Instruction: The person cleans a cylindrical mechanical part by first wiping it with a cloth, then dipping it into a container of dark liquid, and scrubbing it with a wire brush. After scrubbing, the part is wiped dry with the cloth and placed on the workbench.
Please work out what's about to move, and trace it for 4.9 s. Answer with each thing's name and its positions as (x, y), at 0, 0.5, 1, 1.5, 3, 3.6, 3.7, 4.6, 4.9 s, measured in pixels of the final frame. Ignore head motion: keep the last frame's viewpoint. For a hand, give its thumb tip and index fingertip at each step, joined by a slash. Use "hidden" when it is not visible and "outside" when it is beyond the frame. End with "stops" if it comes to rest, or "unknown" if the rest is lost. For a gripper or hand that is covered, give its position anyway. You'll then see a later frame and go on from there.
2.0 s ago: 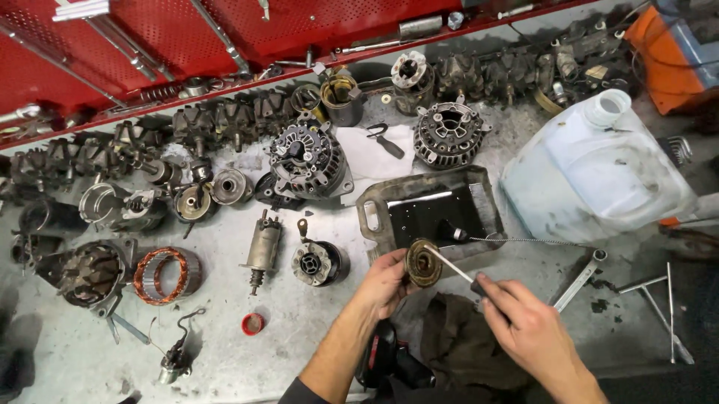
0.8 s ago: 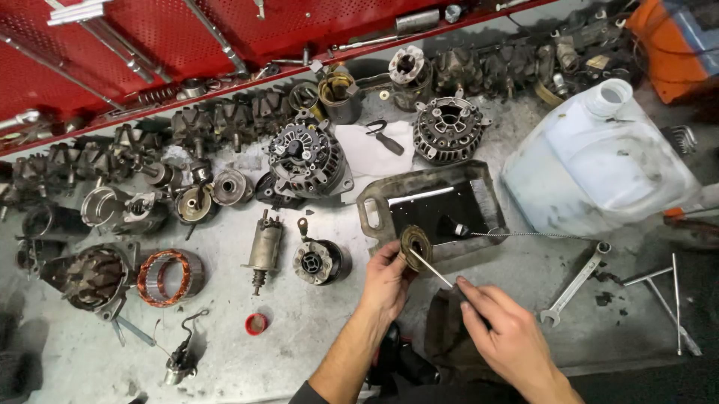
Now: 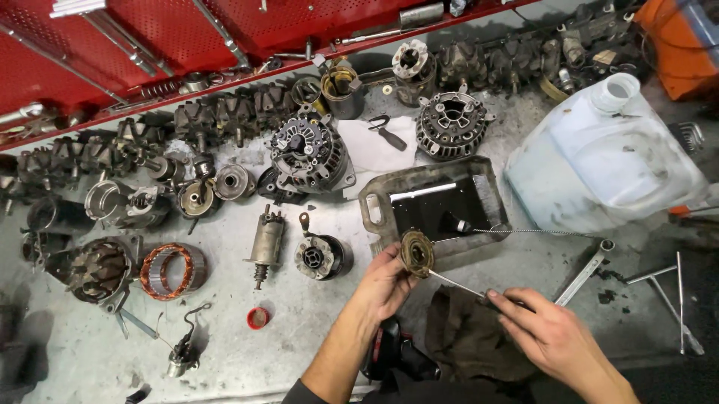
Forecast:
round cylindrical metal part: (415, 254) (416, 255) (408, 243) (404, 237) (404, 252) (425, 262) (427, 261) (438, 276) (433, 273)
dark-handled screwdriver: (485, 296) (482, 298) (478, 290) (469, 291) (551, 309) (559, 320) (560, 318) (515, 291) (505, 291)
left hand: (412, 254)/(417, 241) (411, 255)/(416, 241) (406, 244)/(408, 230) (397, 238)/(399, 230) (406, 255)/(401, 253) (415, 260)/(417, 253) (417, 260)/(419, 252) (429, 266)/(441, 258) (425, 266)/(437, 257)
right hand: (502, 322)/(491, 296) (500, 323)/(488, 298) (491, 311)/(482, 285) (479, 309)/(474, 285) (556, 334)/(568, 312) (564, 343)/(581, 325) (564, 343)/(579, 326) (531, 317)/(528, 289) (522, 312)/(512, 286)

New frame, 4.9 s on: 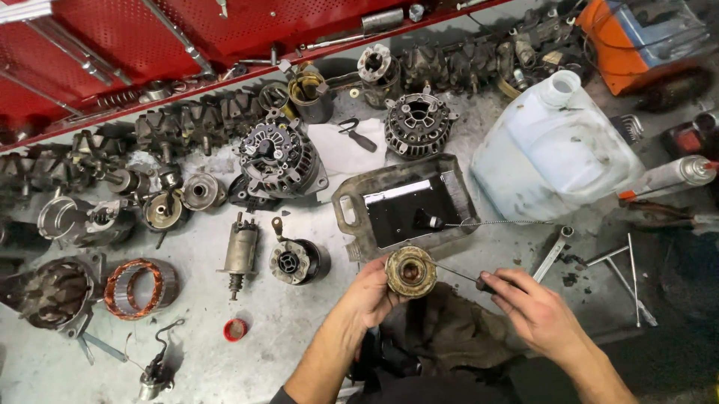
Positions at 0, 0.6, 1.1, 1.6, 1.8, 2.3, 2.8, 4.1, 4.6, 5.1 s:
round cylindrical metal part: (410, 272) (404, 255) (403, 253) (396, 250) (391, 247) (387, 249) (392, 253) (384, 234) (408, 222) (385, 234)
dark-handled screwdriver: (479, 283) (464, 293) (454, 296) (445, 306) (437, 305) (421, 308) (443, 286) hidden hidden hidden
brush with twisted wire handle: (477, 223) (477, 223) (477, 223) (477, 223) (477, 223) (477, 223) (477, 223) (478, 227) (480, 232) (457, 225)
left hand: (402, 265)/(413, 256) (396, 251)/(400, 246) (393, 251)/(397, 248) (386, 248)/(389, 245) (381, 247)/(385, 243) (383, 248)/(383, 244) (384, 254)/(382, 244) (378, 232)/(380, 225) (400, 222)/(397, 212) (382, 242)/(375, 230)
right hand: (495, 301)/(484, 277) (478, 310)/(472, 289) (468, 314)/(461, 295) (460, 319)/(451, 304) (453, 321)/(442, 306) (434, 324)/(423, 312) (458, 302)/(447, 286) (486, 242)/(477, 220) (488, 246)/(480, 230) (456, 233)/(440, 216)

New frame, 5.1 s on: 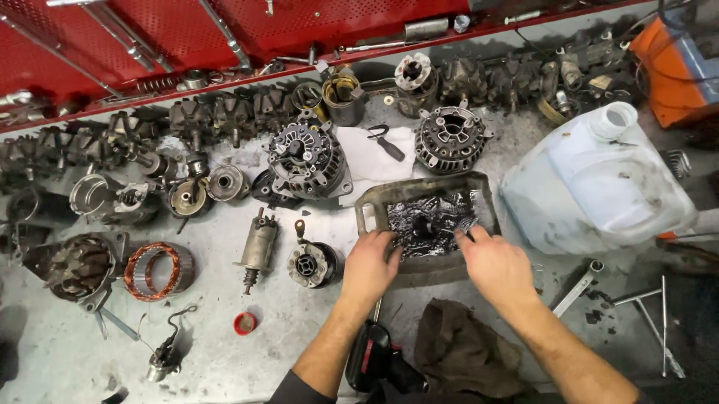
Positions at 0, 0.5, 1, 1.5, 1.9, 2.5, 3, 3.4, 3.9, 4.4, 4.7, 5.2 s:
round cylindrical metal part: (402, 242) (408, 247) (410, 239) (412, 231) (413, 226) (412, 233) (415, 234) (416, 241) (414, 240) (417, 248) (416, 244) (403, 235)
brush with twisted wire handle: (476, 242) (497, 234) (500, 245) (500, 245) (500, 245) (488, 249) (473, 269) (479, 271) (474, 279) (492, 279) (479, 288) (487, 234)
left hand: (399, 250)/(392, 237) (410, 256)/(408, 243) (415, 233)/(414, 234) (407, 229)/(408, 225) (416, 228)/(412, 219) (407, 228)/(414, 223) (409, 232)/(417, 230) (411, 238)/(419, 232) (411, 237)/(418, 232) (414, 242)/(422, 241) (408, 238)/(417, 239) (400, 228)/(407, 225)
right hand: (475, 251)/(461, 231) (500, 255)/(498, 224) (584, 244)/(608, 228) (439, 340)/(457, 302) (482, 296)/(497, 273) (468, 241)/(462, 228) (444, 257)/(441, 245) (447, 256)/(445, 247) (442, 268)/(439, 259) (458, 264)/(455, 257) (449, 278)/(444, 267) (451, 224)/(450, 224)

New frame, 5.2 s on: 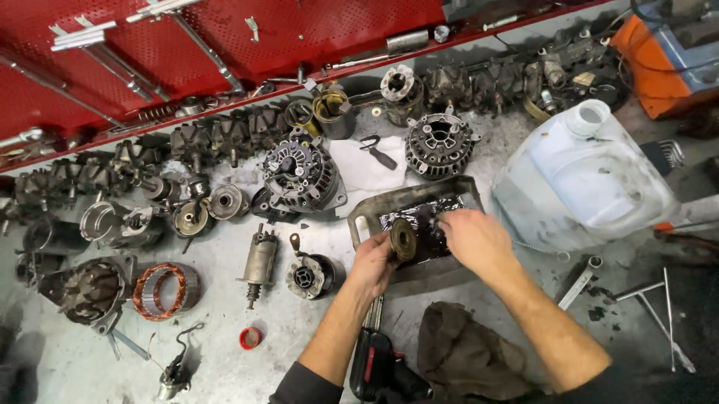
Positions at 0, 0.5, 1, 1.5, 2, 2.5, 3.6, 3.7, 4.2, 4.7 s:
round cylindrical metal part: (401, 241) (406, 242) (414, 245) (419, 257) (409, 244) (403, 234) (406, 241) (407, 244) (415, 250) (403, 246)
brush with twisted wire handle: (482, 236) (463, 273) (493, 263) (470, 258) (500, 260) (461, 267) (464, 276) (478, 272) (480, 259) (499, 254)
left hand: (397, 235)/(405, 231) (392, 232)/(407, 230) (398, 236)/(407, 238) (404, 243)/(414, 245) (393, 232)/(405, 234) (390, 229)/(399, 227) (391, 232)/(402, 231) (390, 234)/(402, 233) (395, 240)/(408, 240) (384, 234)/(397, 233)
right hand: (446, 228)/(445, 228) (430, 269)/(424, 259) (443, 249)/(440, 241) (439, 250)/(436, 245) (451, 242)/(451, 238) (427, 252)/(423, 243) (435, 268)/(430, 258) (437, 265)/(433, 259) (440, 249)/(440, 243) (460, 245)/(463, 247)

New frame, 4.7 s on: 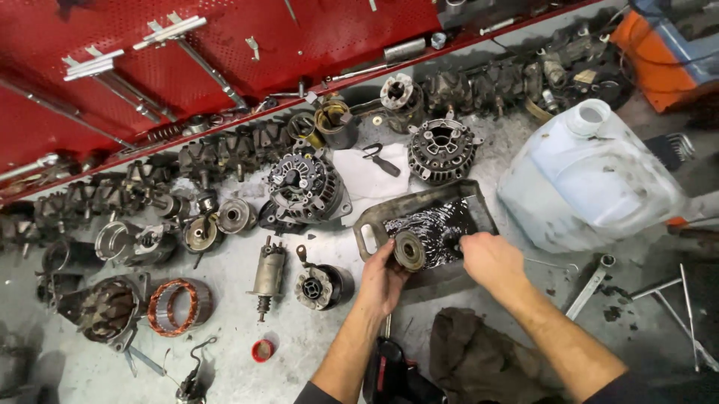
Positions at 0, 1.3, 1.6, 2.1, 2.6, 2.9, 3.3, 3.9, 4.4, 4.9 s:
brush with twisted wire handle: (506, 256) (479, 255) (466, 281) (478, 282) (501, 266) (487, 264) (473, 277) (485, 278) (485, 274) (498, 271)
right hand: (465, 249)/(468, 251) (435, 249)/(434, 244) (430, 267)/(428, 259) (440, 270)/(440, 269) (458, 259)/(457, 260) (449, 256)/(451, 259) (438, 265)/(438, 263) (446, 269)/(445, 263) (446, 270)/(443, 261) (459, 257)/(459, 253)

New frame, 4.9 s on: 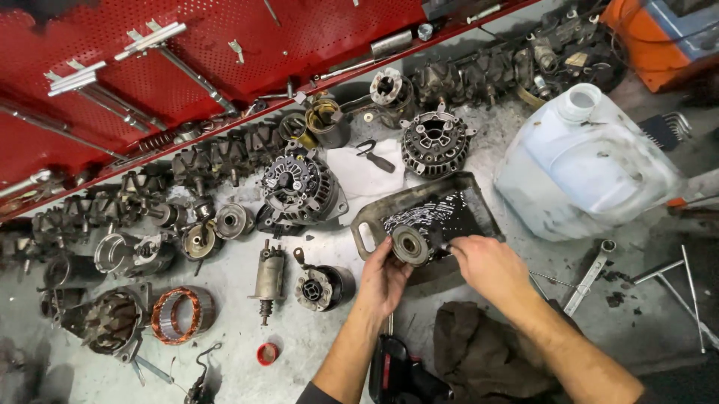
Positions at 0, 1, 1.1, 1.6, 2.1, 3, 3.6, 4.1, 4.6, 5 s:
brush with twisted wire handle: (495, 263) (457, 261) (454, 268) (467, 245) (463, 248) (456, 258) (485, 254) (486, 260) (485, 265) (491, 275)
left hand: (388, 239)/(399, 235) (391, 241)/(403, 240) (390, 239)/(403, 238) (403, 240)/(411, 236) (399, 240)/(408, 241) (389, 234)/(401, 234) (387, 237)/(402, 234) (388, 238)/(403, 236) (401, 240)/(410, 236) (408, 243)/(416, 235)
right hand: (456, 250)/(456, 246) (423, 249)/(421, 242) (423, 249)/(420, 242) (428, 237)/(428, 231) (427, 241)/(426, 234) (420, 248)/(419, 241) (445, 243)/(445, 237) (444, 248)/(444, 240) (441, 254)/(443, 249) (449, 260)/(449, 252)

